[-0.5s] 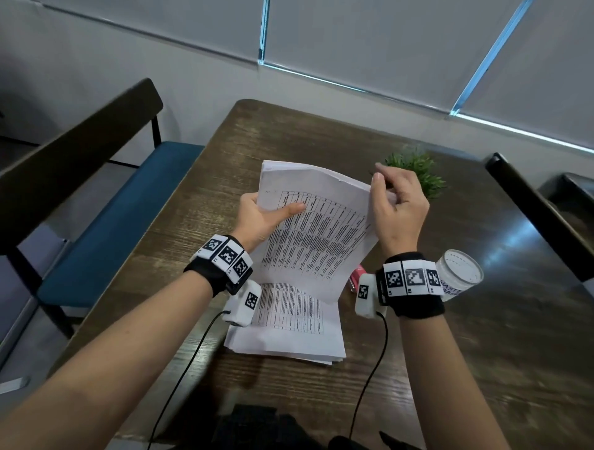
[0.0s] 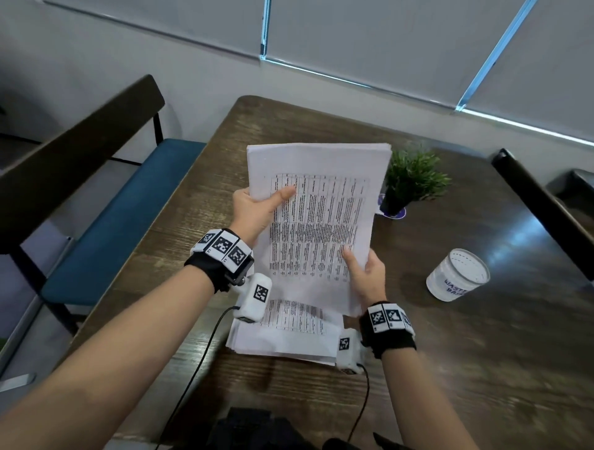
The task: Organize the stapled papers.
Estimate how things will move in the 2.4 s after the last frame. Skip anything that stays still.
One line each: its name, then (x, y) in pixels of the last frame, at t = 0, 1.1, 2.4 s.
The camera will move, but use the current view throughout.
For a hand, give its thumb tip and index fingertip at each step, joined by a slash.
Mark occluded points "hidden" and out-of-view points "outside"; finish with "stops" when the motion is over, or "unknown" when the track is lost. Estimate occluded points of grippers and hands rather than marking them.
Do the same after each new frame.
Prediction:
stapled set of printed white papers: (316, 225) (295, 280) (292, 281)
pink stapler: (363, 282) (363, 282) (393, 310)
left hand: (291, 190)/(283, 186) (257, 289)/(249, 288) (291, 302)/(275, 289)
right hand: (343, 250)/(347, 244) (313, 306)/(340, 298) (360, 308)/(368, 283)

